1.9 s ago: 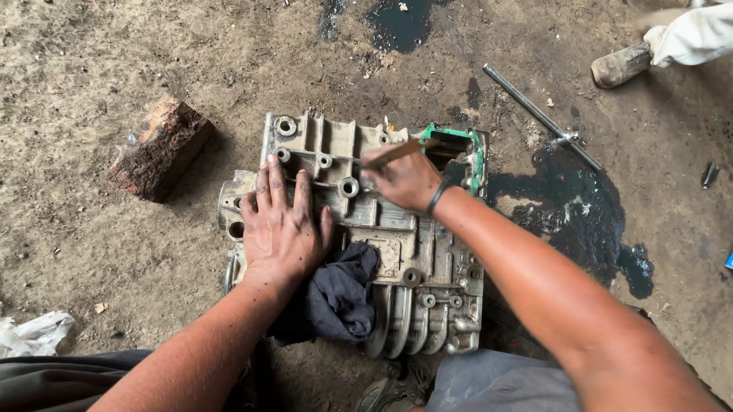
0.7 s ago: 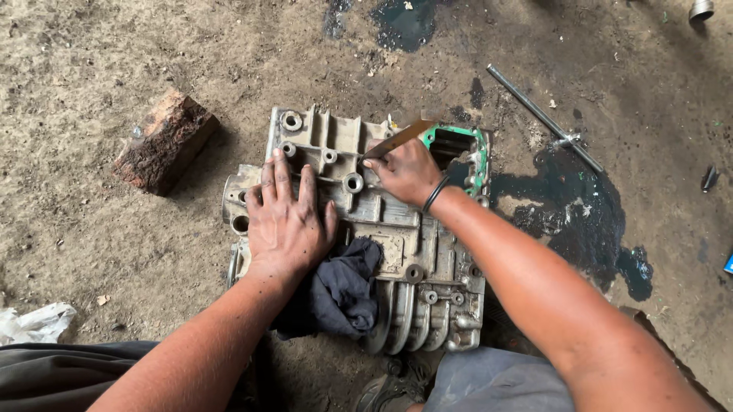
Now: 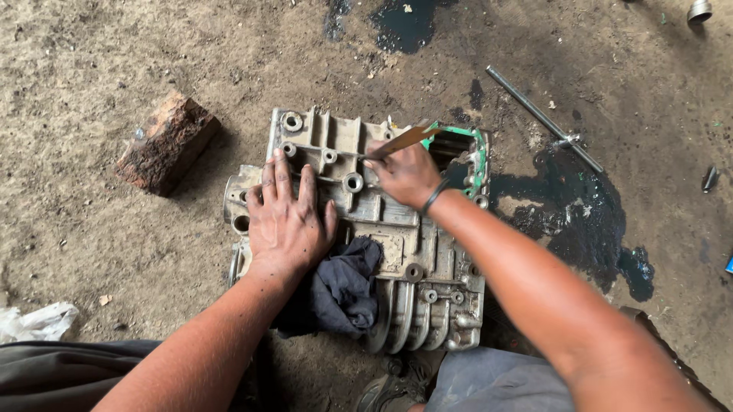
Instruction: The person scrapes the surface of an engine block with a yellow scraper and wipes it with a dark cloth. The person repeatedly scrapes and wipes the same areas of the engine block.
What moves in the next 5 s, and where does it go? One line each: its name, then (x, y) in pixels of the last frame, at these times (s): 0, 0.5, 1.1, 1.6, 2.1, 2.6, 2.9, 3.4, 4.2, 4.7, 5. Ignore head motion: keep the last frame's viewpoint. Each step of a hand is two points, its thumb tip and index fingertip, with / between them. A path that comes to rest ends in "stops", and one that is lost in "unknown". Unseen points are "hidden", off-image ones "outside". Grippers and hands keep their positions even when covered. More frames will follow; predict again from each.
yellow scraper blade: (402, 141) (412, 146) (413, 144) (417, 172) (408, 161) (422, 149) (420, 145) (402, 179) (420, 121) (393, 143) (378, 139)
right hand: (370, 160)/(372, 167) (375, 171)/(385, 175) (377, 162)/(390, 173) (379, 169)/(390, 177) (383, 163)/(388, 172) (381, 169)/(388, 176) (381, 164)/(392, 173) (383, 187)/(394, 185) (357, 169)/(355, 159) (358, 170)/(365, 162) (350, 165)/(357, 165)

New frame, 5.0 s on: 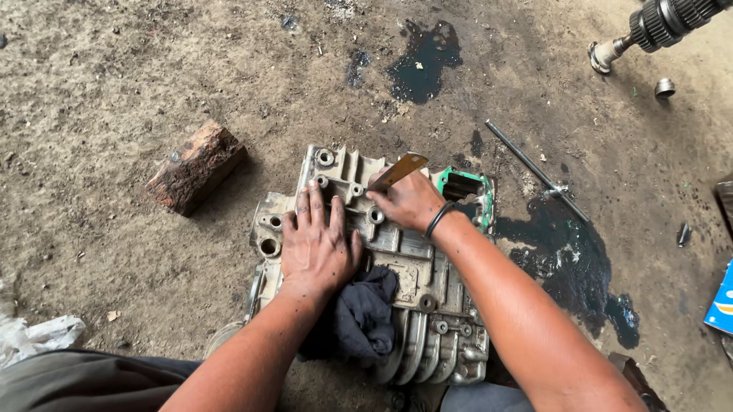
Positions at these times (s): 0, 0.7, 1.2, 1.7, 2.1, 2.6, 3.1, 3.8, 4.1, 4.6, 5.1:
yellow scraper blade: (396, 173) (396, 195) (391, 183) (387, 195) (394, 169) (414, 169) (413, 166) (409, 180) (421, 169) (442, 113) (480, 139)
right hand: (369, 194)/(376, 195) (376, 199)/(380, 206) (371, 185)/(380, 187) (376, 192)/(378, 204) (378, 182)/(375, 185) (374, 195)/(381, 202) (378, 189)/(385, 188) (380, 196)/(384, 198) (380, 197)/(383, 191) (389, 175)/(391, 174) (408, 173)/(403, 165)

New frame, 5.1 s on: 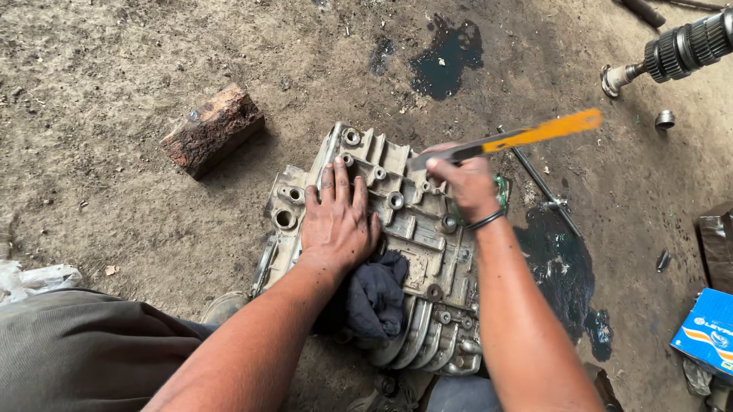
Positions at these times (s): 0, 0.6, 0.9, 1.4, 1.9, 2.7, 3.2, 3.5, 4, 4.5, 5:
yellow scraper blade: (504, 140) (439, 157) (437, 150) (430, 161) (423, 161) (420, 170) (402, 187) (418, 172) (420, 140) (369, 145) (373, 149)
left hand: (377, 216)/(357, 174) (377, 215)/(358, 172) (376, 216)/(358, 172) (376, 215)/(358, 173) (375, 213)/(357, 170) (373, 214)/(355, 171) (371, 214)/(353, 171) (371, 213)/(353, 172) (378, 193)/(356, 177) (377, 176)/(369, 171) (377, 179)/(368, 172)
right hand: (430, 164)/(425, 156) (397, 183)/(398, 178) (396, 178)/(404, 179) (395, 180)/(402, 183) (388, 183)/(393, 181) (392, 179)/(402, 185) (392, 179)/(395, 192) (389, 173)/(402, 175) (388, 179)/(402, 181) (392, 209)/(406, 194) (347, 244)/(352, 227)

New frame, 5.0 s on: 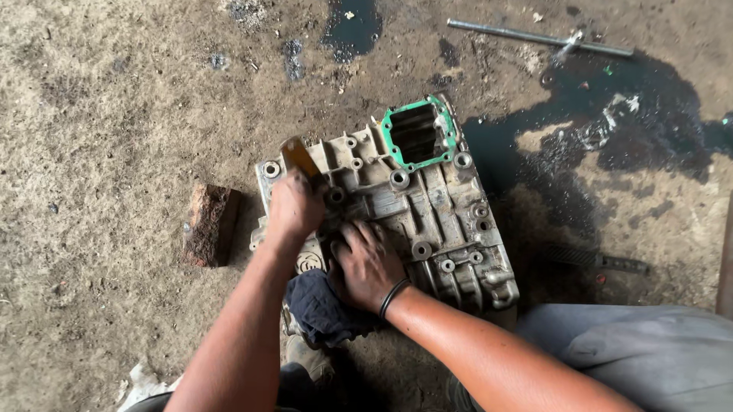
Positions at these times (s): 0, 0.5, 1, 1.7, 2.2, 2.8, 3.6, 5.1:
yellow scraper blade: (302, 164) (309, 157) (311, 175) (269, 132) (304, 162) (298, 155) (298, 127) (318, 132)
left hand: (324, 186)/(314, 184) (328, 174)/(326, 173) (328, 177)/(326, 178) (317, 170)/(311, 176) (322, 176)/(308, 186) (328, 176)/(316, 180) (317, 179)/(314, 179) (332, 174)/(323, 172)
right hand: (345, 252)/(347, 232) (347, 256)/(341, 253) (349, 265)/(341, 249) (338, 251)/(334, 237) (344, 261)/(337, 251) (348, 258)/(340, 248) (343, 260)/(344, 248) (347, 251)/(349, 241)

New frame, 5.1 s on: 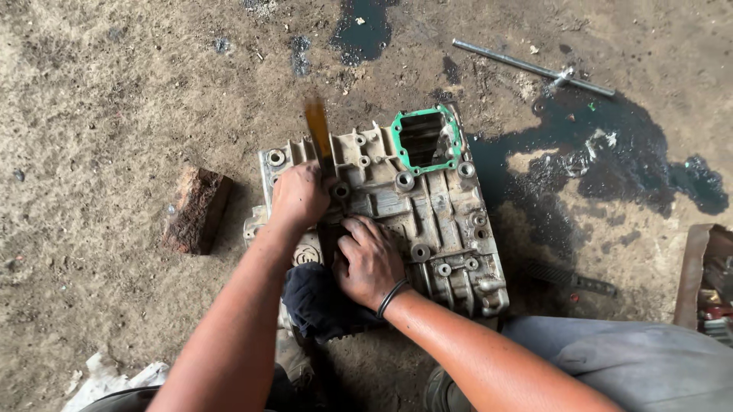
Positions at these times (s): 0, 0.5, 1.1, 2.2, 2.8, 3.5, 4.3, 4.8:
yellow scraper blade: (320, 137) (323, 139) (316, 130) (332, 139) (321, 139) (228, 141) (283, 159) (288, 158)
left hand: (332, 180)/(323, 178) (333, 178)/(327, 172) (330, 182)/(325, 177) (318, 182)/(320, 176) (331, 179)/(322, 179) (307, 172)/(301, 169) (313, 180)/(305, 191) (313, 180)/(303, 199)

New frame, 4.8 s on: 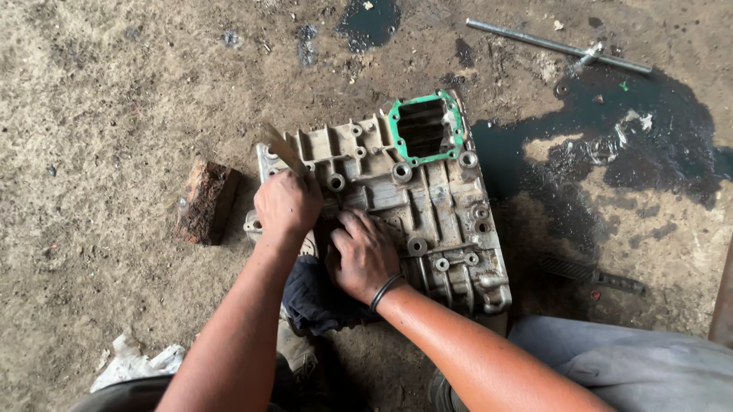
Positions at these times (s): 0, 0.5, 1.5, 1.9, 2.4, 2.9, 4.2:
yellow scraper blade: (286, 153) (291, 140) (299, 136) (300, 139) (297, 146) (282, 148) (320, 156)
left hand: (311, 175)/(302, 194) (319, 168)/(307, 181) (318, 176)/(306, 185) (326, 172)/(314, 184) (323, 173)/(314, 185) (309, 174)/(304, 180) (311, 181)/(309, 186)
right hand: (346, 252)/(341, 242) (346, 248)/(342, 238) (345, 258)/(340, 242) (348, 255)/(340, 242) (344, 249)/(339, 238) (343, 257)/(343, 244) (338, 244)/(328, 234)

